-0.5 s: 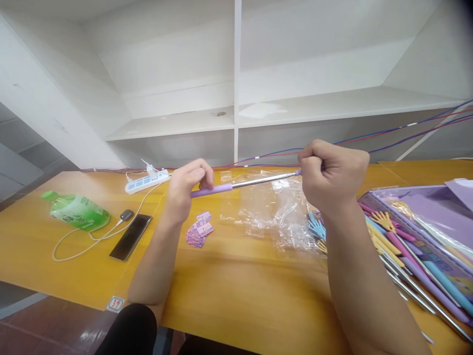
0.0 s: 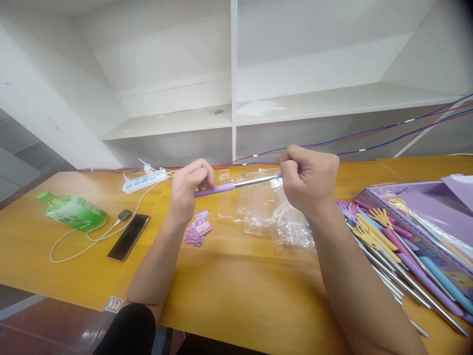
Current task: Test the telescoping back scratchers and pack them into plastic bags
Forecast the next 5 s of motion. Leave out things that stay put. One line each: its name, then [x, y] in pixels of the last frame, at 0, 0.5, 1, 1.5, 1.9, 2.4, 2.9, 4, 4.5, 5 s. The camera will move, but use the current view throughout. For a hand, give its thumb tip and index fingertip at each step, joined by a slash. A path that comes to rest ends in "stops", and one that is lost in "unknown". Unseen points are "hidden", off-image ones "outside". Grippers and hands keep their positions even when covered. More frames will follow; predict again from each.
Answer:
purple telescoping back scratcher: [242, 183] [239, 187] [237, 188] [235, 180] [232, 168] [232, 166] [242, 156] [304, 138] [304, 132] [295, 134]
left hand: [206, 170]/[211, 188] [200, 171]/[205, 194] [203, 176]/[204, 198] [226, 198]/[222, 189] [217, 173]/[219, 172] [211, 169]/[216, 165] [199, 164]/[201, 162] [172, 156]/[173, 151] [172, 156]/[175, 151] [168, 157]/[174, 154]
right hand: [288, 166]/[286, 176] [276, 170]/[279, 180] [272, 172]/[274, 182] [263, 161]/[259, 166] [262, 164]/[257, 162] [265, 164]/[259, 168] [300, 145]/[297, 151] unknown

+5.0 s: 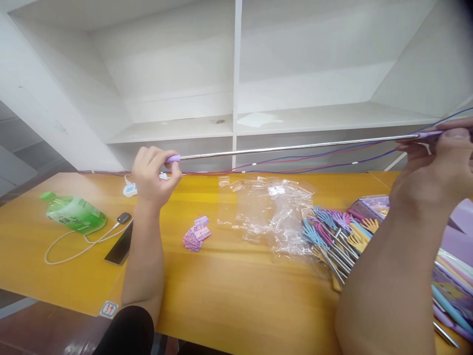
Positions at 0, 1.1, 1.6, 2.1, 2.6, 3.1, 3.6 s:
purple telescoping back scratcher: [292, 147] [249, 157] [247, 165] [230, 170] [210, 181] [222, 173] [234, 165]
left hand: [174, 163]/[180, 160] [207, 167]/[208, 164] [221, 173]/[222, 170] [222, 174]/[224, 173] [199, 170]/[199, 182] [215, 175]/[210, 178] [204, 170]/[203, 169]
right hand: [438, 125]/[439, 137] [320, 142]/[306, 148] [295, 156]/[281, 159] [266, 172]/[252, 167] [240, 191]/[234, 190] [261, 178]/[243, 173] [290, 162]/[270, 161]

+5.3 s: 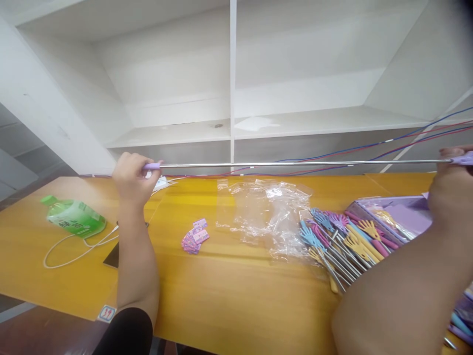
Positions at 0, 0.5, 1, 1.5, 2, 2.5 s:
purple telescoping back scratcher: [299, 164] [295, 164] [285, 162] [255, 162] [229, 174] [217, 185]
left hand: [159, 161]/[152, 172] [150, 166]/[145, 175] [152, 173]/[153, 177] [165, 174]/[168, 180] [190, 182]/[196, 188] [202, 185]/[206, 193]

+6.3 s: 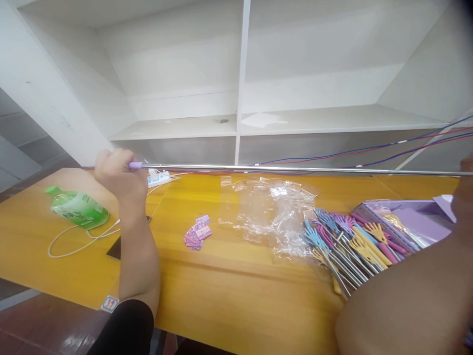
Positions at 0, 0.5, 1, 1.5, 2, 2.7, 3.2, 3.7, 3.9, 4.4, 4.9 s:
purple telescoping back scratcher: [299, 170] [281, 185] [283, 167] [267, 168] [244, 176] [222, 188] [224, 186] [242, 169] [243, 167] [249, 173] [248, 174]
clear plastic bag: hidden hidden hidden hidden hidden hidden hidden hidden hidden [268, 206] [270, 196]
left hand: [130, 161]/[131, 173] [107, 177]/[106, 178] [166, 174]/[165, 179] [183, 173]/[187, 180] [197, 178]/[203, 184] [207, 186]/[216, 195] [213, 185]/[220, 193] [228, 187]/[225, 190] [233, 187]/[230, 189] [238, 190]/[235, 193] [238, 190]/[235, 193]

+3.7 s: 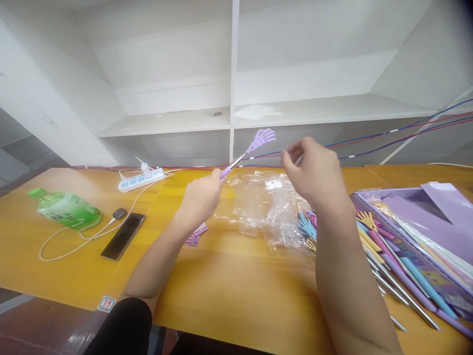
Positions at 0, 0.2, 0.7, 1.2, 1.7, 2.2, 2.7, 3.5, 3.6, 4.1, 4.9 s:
purple telescoping back scratcher: [235, 163] [235, 161] [242, 167] [241, 168] [242, 167] [251, 170] [277, 157] [253, 182] stops
clear plastic bag: hidden hidden [262, 199] [264, 189] [274, 174] [231, 147] [199, 143] [177, 138] [180, 140] [202, 153] [207, 159]
left hand: [221, 182]/[218, 185] [226, 182]/[223, 184] [232, 185]/[228, 187] [232, 185]/[228, 188] [241, 183]/[237, 194] [255, 189]/[255, 195] [230, 172]/[234, 166] [189, 151]/[184, 143] [189, 151]/[186, 143] [204, 157]/[197, 148] [204, 159]/[202, 145]
right hand: [280, 156]/[285, 156] [260, 185]/[271, 184] [250, 197]/[262, 183] [261, 188]/[268, 193] [273, 170]/[279, 181] [260, 160]/[255, 152] [266, 149]/[248, 160] [240, 175]/[241, 191] stops

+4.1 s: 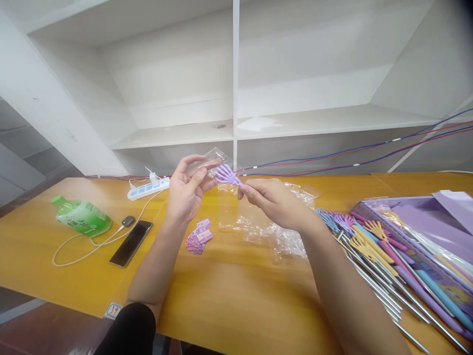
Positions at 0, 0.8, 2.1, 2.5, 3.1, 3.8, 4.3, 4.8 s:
purple telescoping back scratcher: [252, 192] [254, 192] [259, 186] [253, 193] [248, 206] [214, 186] stops
clear plastic bag: [208, 165] [212, 170] [217, 170] [215, 172] [214, 174] [190, 161] stops
left hand: [209, 168]/[204, 160] [210, 170]/[208, 158] [210, 170]/[213, 160] [218, 172]/[213, 160] [221, 171]/[213, 161] [190, 159]/[177, 151] [194, 160]/[180, 152] [187, 156]/[181, 162]
right hand: [240, 187]/[241, 201] [243, 186]/[243, 200] [247, 179]/[246, 193] [239, 188]/[244, 203] [228, 197]/[232, 171] [231, 202]/[233, 212] [229, 198]/[230, 211] [230, 197]/[231, 209]

